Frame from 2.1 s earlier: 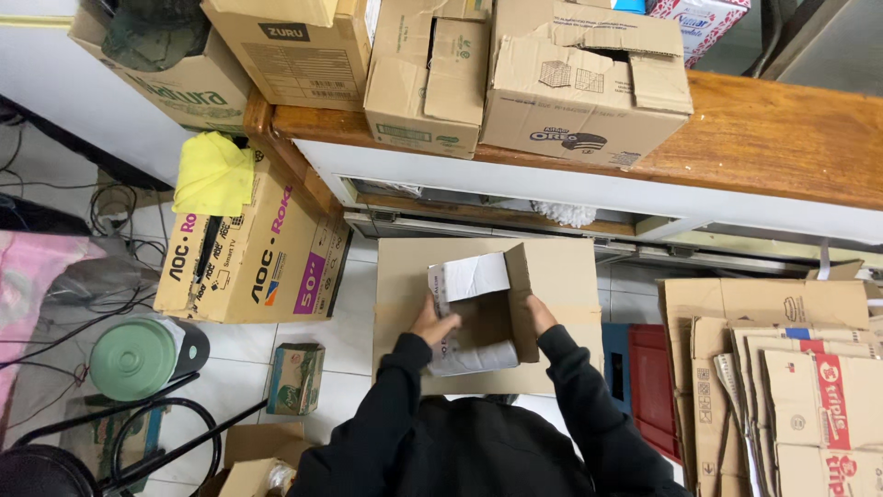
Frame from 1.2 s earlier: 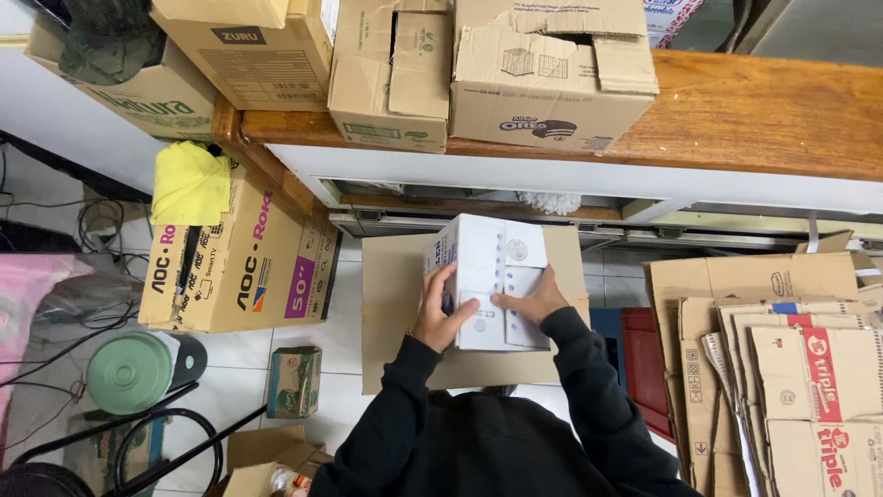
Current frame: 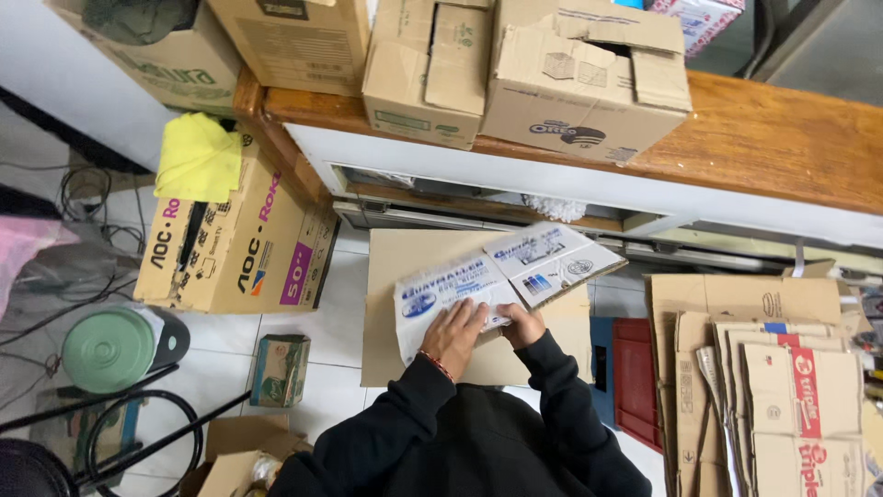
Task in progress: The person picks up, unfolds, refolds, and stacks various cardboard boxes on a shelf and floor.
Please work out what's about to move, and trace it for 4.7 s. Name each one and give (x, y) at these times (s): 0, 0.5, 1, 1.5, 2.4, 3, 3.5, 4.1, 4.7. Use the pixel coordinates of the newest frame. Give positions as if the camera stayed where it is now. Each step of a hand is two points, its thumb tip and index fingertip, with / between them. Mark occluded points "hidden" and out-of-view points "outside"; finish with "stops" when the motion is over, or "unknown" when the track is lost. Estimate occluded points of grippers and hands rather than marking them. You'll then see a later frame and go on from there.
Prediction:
white Guaymallen box: (497, 286) (468, 293) stops
brown ZURU box: (294, 44) (294, 44) (294, 44) (294, 44) (294, 44) outside outside outside (362, 205)
small tan box with blue symbols: outside outside outside outside outside (438, 1) stops
left hand: (472, 330)/(486, 304) (446, 378)/(457, 354) (380, 236)/(376, 227) outside (413, 22)/outside outside (265, 6)/(233, 7) (199, 83)/(205, 85) (300, 261)/(301, 253)
right hand: (494, 305)/(497, 292) (486, 354)/(480, 372) (455, 227)/(454, 225) outside (463, 20)/outside (340, 68)/(352, 42) (324, 25)/(371, 0) (409, 84)/(398, 86) (458, 207)/(436, 211)

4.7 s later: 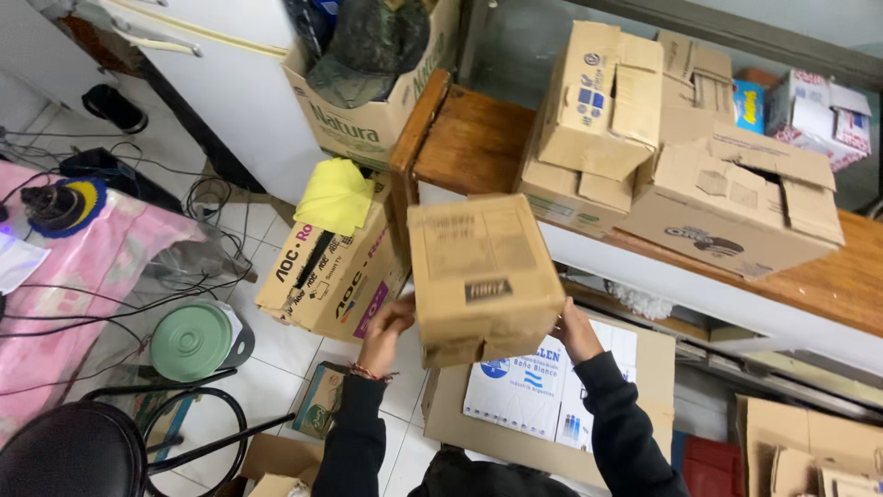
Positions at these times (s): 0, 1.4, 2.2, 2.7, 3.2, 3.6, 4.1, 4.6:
brown ZURU box: (483, 276) (571, 384) (569, 384) (564, 384) (568, 385) (570, 390) (572, 379) (588, 377)
left hand: (415, 314)/(418, 307) (535, 385)/(520, 350) (550, 380)/(526, 333) (582, 380)/(522, 326) (575, 376)/(519, 319) (485, 326)/(508, 342) (496, 331)/(514, 335) (548, 357)/(523, 318)
right hand: (567, 295)/(541, 294) (552, 411)/(625, 371) (559, 401)/(625, 368) (548, 425)/(614, 369) (591, 409)/(617, 367) (672, 394)/(617, 387) (671, 386)/(620, 378) (616, 390)/(642, 363)

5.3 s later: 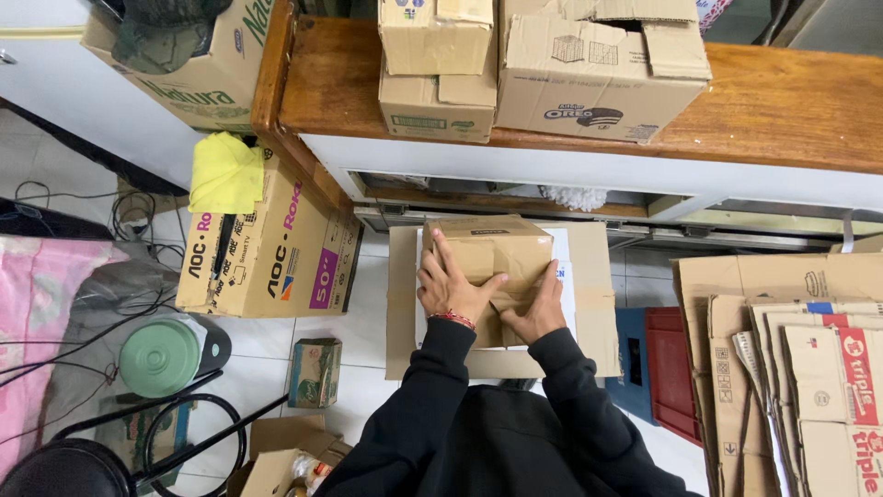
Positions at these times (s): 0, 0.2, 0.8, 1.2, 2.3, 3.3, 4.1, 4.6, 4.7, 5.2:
white Guaymallen box: (559, 255) (559, 255) (559, 255) (559, 255) (559, 255) (559, 255) (559, 255) (521, 255) (514, 251) (487, 245)
brown ZURU box: (488, 276) (487, 276) (484, 279) (494, 280) (507, 296) (807, 383) (835, 386) stops
left hand: (508, 279)/(434, 231) (493, 278)/(427, 231) (468, 289)/(432, 240) (416, 273)/(427, 295) (521, 362)/(540, 349) (574, 440)/(601, 417) (484, 323)/(473, 318) (456, 347)/(430, 323) (455, 362)/(440, 319) (463, 354)/(443, 308)
right hand: (505, 314)/(558, 259) (499, 309)/(551, 258) (505, 339)/(544, 269) (514, 332)/(536, 324) (535, 324)/(538, 311) (862, 478)/(848, 459) (862, 478)/(878, 473) (557, 339)/(573, 315) (553, 338)/(573, 321) (560, 349)/(583, 342)

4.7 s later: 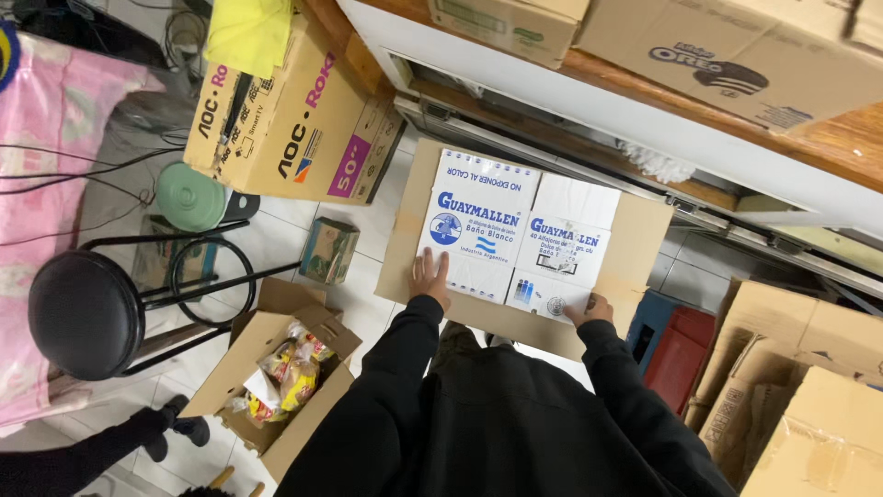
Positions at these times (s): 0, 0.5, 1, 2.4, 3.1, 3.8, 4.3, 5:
white Guaymallen box: (516, 235) (521, 237) (528, 235) (551, 272) (540, 257) (534, 261) (533, 253) (540, 250)
left hand: (447, 298)/(446, 250) (457, 293)/(452, 240) (461, 266)/(473, 252) (479, 257)/(476, 240) (524, 284)/(525, 231) (561, 224)/(559, 218) (537, 251)/(560, 237) (533, 242)/(557, 215)
right hand: (558, 306)/(588, 294) (560, 319)/(589, 319) (588, 315)/(603, 318) (534, 311)/(575, 234) (537, 287)/(530, 257) (549, 311)/(553, 277) (511, 293)/(521, 269) (519, 312)/(527, 269)

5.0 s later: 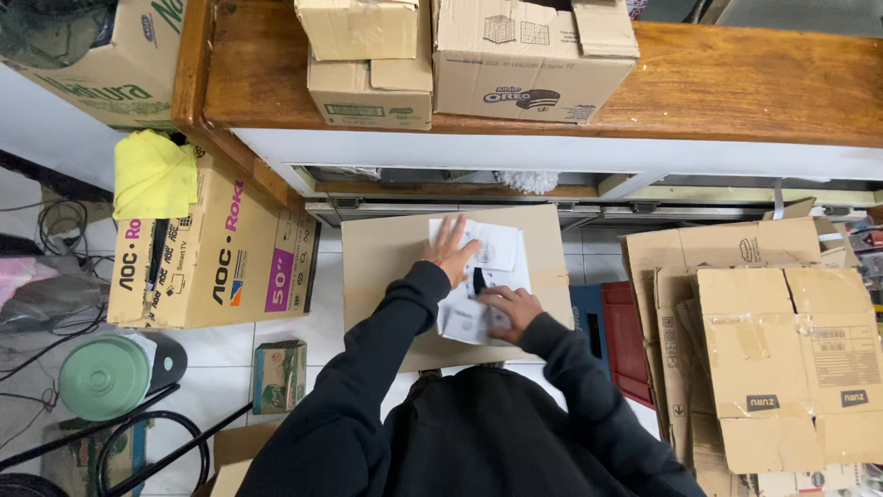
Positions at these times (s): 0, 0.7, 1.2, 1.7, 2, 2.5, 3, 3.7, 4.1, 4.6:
white Guaymallen box: (477, 279) (492, 261) (471, 293) (470, 287) (470, 290) (473, 288) (475, 286) (474, 300) (471, 294) (475, 290)
left hand: (469, 274)/(478, 245) (442, 307)/(438, 261) (459, 314)/(420, 290) (440, 316)/(424, 298) (474, 329)/(477, 289) (480, 261)/(478, 251) (471, 242)/(473, 245) (470, 304)/(477, 289) (466, 289)/(467, 271) (433, 269)/(438, 304)
right hand: (483, 335)/(473, 296) (571, 260)/(535, 251) (489, 300)/(511, 281) (504, 272)/(492, 270) (485, 301)/(481, 259) (492, 324)/(484, 297) (483, 325)/(478, 303) (463, 335)/(459, 311) (477, 351)/(475, 333) (517, 270)/(516, 285)

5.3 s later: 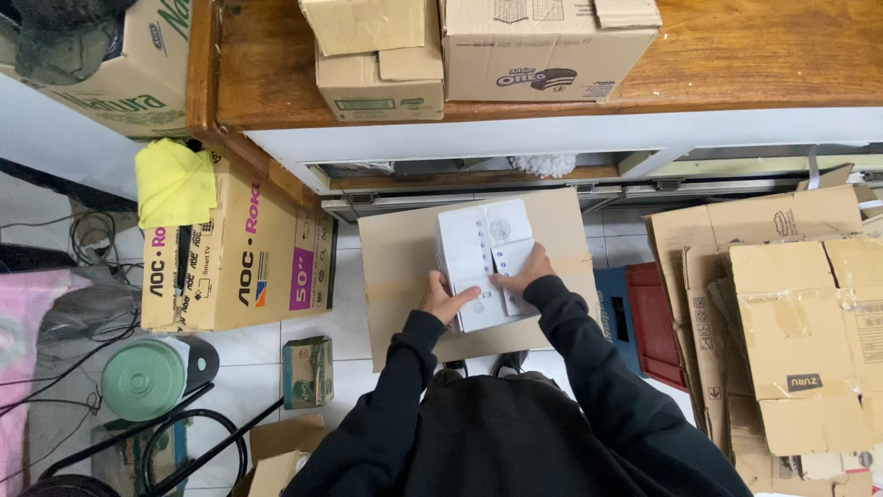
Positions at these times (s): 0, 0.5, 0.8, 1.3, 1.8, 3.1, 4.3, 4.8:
white Guaymallen box: (488, 265) (498, 270) (474, 263) (496, 263) (488, 268) (739, 256) (784, 299) (784, 299)
left hand: (478, 286)/(448, 282) (460, 266)/(445, 263) (391, 236)/(432, 246) (435, 250)/(443, 253) (464, 295)/(438, 253) (604, 330)/(616, 295) (419, 230)/(418, 219) (303, 70)/(288, 50)
right hand: (489, 277)/(531, 245) (537, 292)/(531, 283) (532, 290)/(514, 250) (560, 234)/(530, 233) (477, 276)/(544, 226) (737, 325)/(737, 331) (536, 205)/(520, 210) (438, 76)/(443, 48)

